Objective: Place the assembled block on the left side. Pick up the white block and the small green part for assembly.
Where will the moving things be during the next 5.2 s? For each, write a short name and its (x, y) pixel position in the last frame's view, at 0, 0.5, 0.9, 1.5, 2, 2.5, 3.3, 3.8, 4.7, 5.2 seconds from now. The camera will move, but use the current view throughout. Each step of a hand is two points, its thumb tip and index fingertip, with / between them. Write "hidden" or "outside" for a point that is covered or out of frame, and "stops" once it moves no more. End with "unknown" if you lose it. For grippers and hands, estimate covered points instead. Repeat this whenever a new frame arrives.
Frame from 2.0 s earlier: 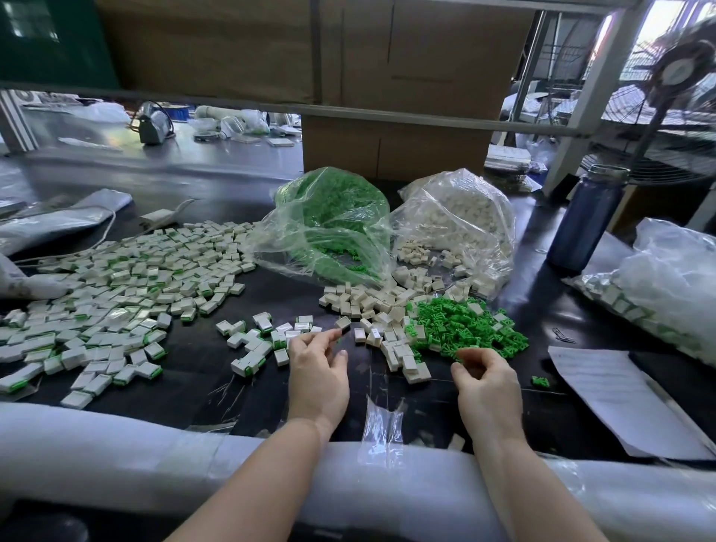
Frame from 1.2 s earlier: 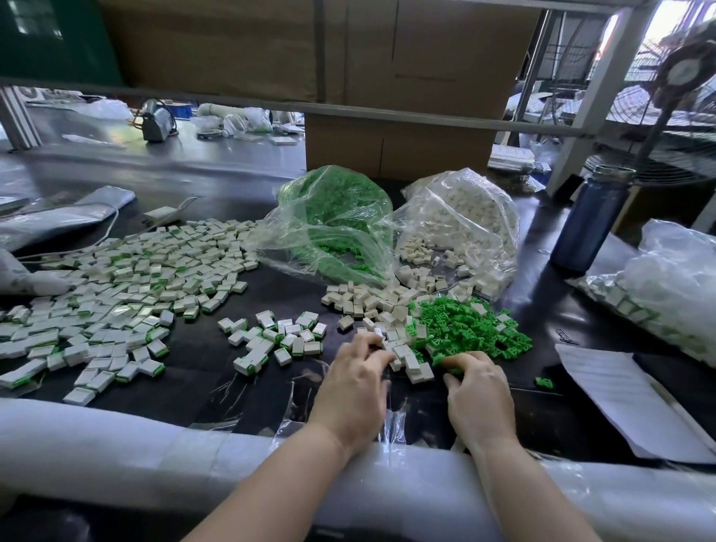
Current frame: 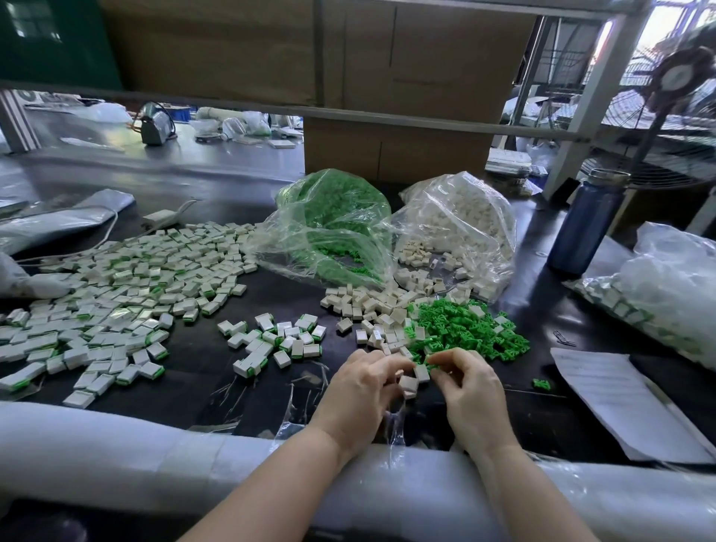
white block: (407, 383) (399, 390) (387, 373) (391, 377) (390, 379) (387, 371) (393, 385) (396, 380) (399, 385) (401, 388)
small green part: (430, 367) (427, 364) (408, 372) (407, 375) (403, 379) (408, 375) (415, 370) (410, 376) (408, 380) (408, 382)
left hand: (406, 376)/(417, 358) (406, 385)/(412, 374) (398, 374)/(408, 366) (394, 372)/(396, 365) (394, 373)/(389, 367) (388, 376)/(381, 365) (395, 381)/(397, 378) (400, 380)/(397, 364) (402, 385)/(405, 377) (403, 386)/(410, 384)
right hand: (431, 368)/(423, 363) (425, 366)/(419, 358) (410, 378)/(408, 375) (409, 377)/(407, 373) (402, 381)/(406, 379) (407, 379)/(409, 374) (410, 373)/(409, 366) (410, 375)/(411, 371) (405, 378)/(408, 380) (403, 390)/(407, 378)

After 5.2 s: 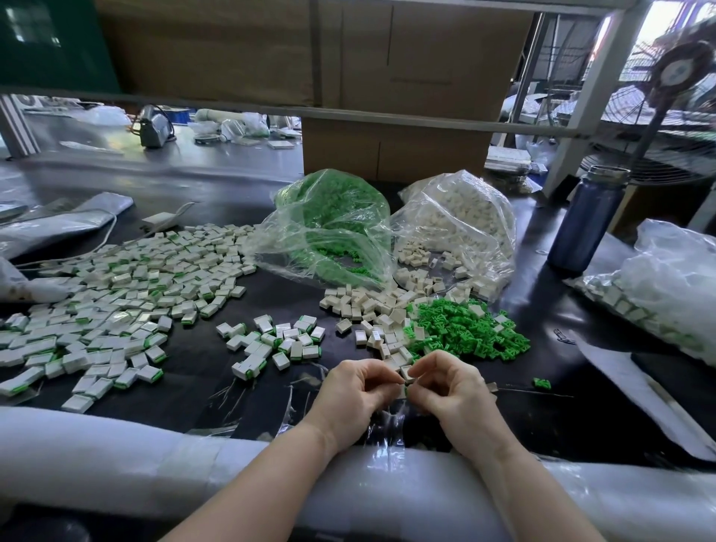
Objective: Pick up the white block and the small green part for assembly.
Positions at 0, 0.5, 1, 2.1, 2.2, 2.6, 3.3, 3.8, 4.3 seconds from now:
right hand: (403, 391)/(407, 379) (406, 404)/(411, 392) (408, 377)/(410, 378) (405, 390)/(408, 398) (406, 390)/(408, 398) (407, 392)/(408, 399) (398, 388)/(408, 391) (401, 369)/(384, 384) (397, 384)/(387, 396)

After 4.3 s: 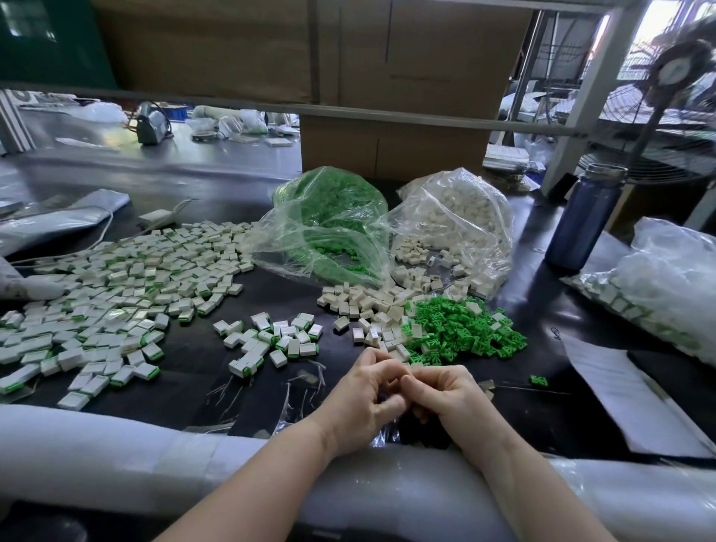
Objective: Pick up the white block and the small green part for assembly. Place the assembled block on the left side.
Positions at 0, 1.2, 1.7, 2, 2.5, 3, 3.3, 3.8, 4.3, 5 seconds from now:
white block: hidden hidden (402, 373) (354, 350) (336, 347) (319, 344) stops
small green part: hidden hidden (405, 373) (361, 350) (341, 350) (323, 350) stops
small green part: hidden hidden hidden hidden hidden (445, 370) (442, 366) (425, 356) (425, 350) (406, 361)
left hand: (407, 393)/(418, 386) (410, 379)/(415, 377) (406, 374)/(407, 372) (354, 350)/(363, 329) (349, 355)/(325, 322) (383, 365)/(389, 347) (384, 366)/(379, 362) (383, 358)/(389, 349) (396, 353)/(404, 344) (395, 361)/(400, 356)
right hand: (395, 381)/(385, 393) (397, 369)/(386, 378) (403, 371)/(406, 379) (435, 355)/(435, 365) (456, 366)/(448, 356) (444, 368)/(444, 361) (441, 365)/(443, 366) (423, 358)/(424, 356) (420, 351)/(419, 341) (404, 367)/(405, 362)

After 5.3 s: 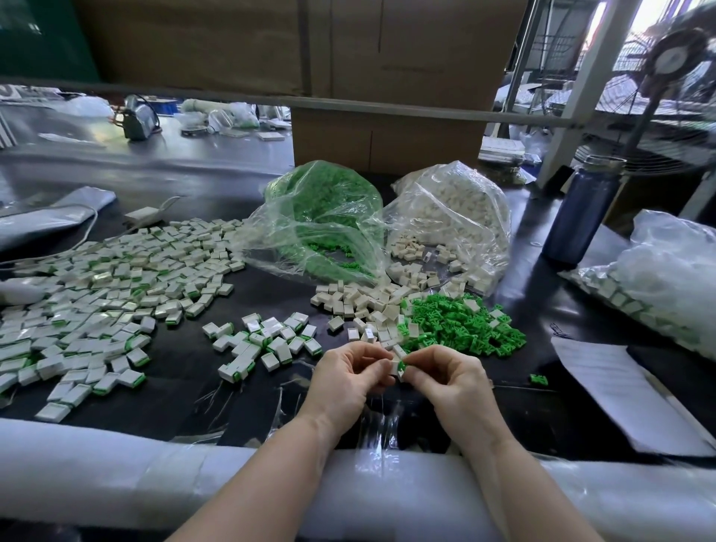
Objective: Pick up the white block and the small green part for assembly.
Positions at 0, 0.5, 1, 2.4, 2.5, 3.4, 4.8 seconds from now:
left hand: (390, 363)/(396, 360) (397, 367)/(408, 368) (400, 367)/(414, 366) (403, 375)/(410, 378) (403, 370)/(410, 372) (402, 370)/(409, 375) (408, 368)/(414, 365)
right hand: (400, 371)/(399, 368) (401, 376)/(402, 365) (403, 376)/(404, 371) (402, 378)/(406, 390) (402, 371)/(405, 382) (403, 372)/(402, 380) (399, 357)/(381, 374)

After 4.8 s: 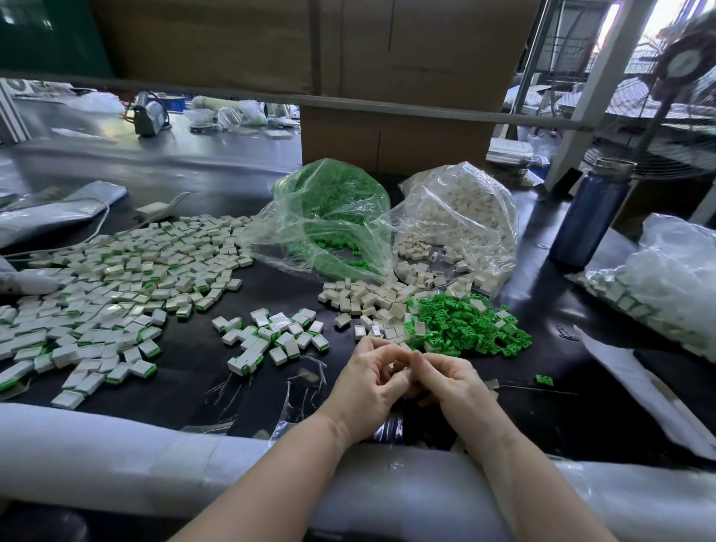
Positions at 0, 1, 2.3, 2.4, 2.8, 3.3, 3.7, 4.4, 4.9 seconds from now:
white block: hidden hidden hidden hidden hidden hidden (405, 365) (345, 337) (334, 348)
small green part: hidden hidden hidden hidden hidden hidden (411, 362) (352, 337) hidden
left hand: (415, 366)/(421, 362) (415, 383)/(431, 377) (417, 382)/(427, 378) (416, 380)/(427, 376) (416, 383)/(426, 378) (414, 380)/(424, 376) (415, 363)/(414, 358) (346, 335)/(351, 325) (339, 345)/(320, 321)
right hand: (406, 354)/(387, 370) (410, 370)/(398, 377) (410, 372)/(399, 383) (410, 370)/(398, 381) (410, 373)/(400, 383) (410, 367)/(398, 380) (411, 363)/(410, 361) (452, 347)/(454, 355) (452, 366)/(443, 361)

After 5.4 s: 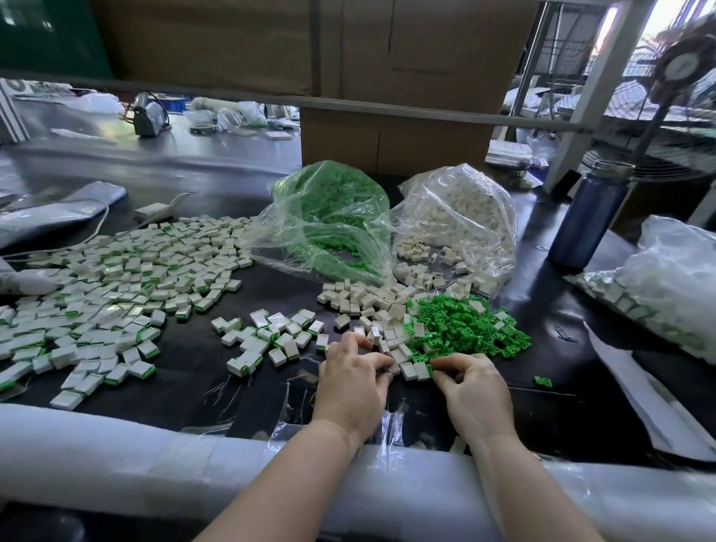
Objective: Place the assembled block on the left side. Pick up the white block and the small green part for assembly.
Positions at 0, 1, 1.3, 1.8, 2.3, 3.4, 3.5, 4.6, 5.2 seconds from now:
white block: (392, 365) (392, 369) (397, 361) (404, 370) (409, 382) (407, 370) stops
small green part: hidden (435, 367) (417, 361) (411, 367) (415, 375) (417, 359) (416, 360) (410, 374) (412, 369)
left hand: (394, 360)/(395, 345) (396, 366)/(405, 351) (399, 362)/(404, 354) (406, 367)/(410, 363) (407, 376)/(417, 374) (411, 373)/(419, 357) (411, 377)/(417, 361) (407, 368)/(413, 375) (409, 365)/(414, 371)
right hand: (432, 367)/(427, 361) (432, 368)/(429, 362) (416, 365)/(416, 359) (410, 370)/(410, 370) (410, 385)/(414, 375) (412, 371)/(415, 369) (414, 368)/(415, 369) (407, 373)/(411, 384) (411, 366)/(411, 373)

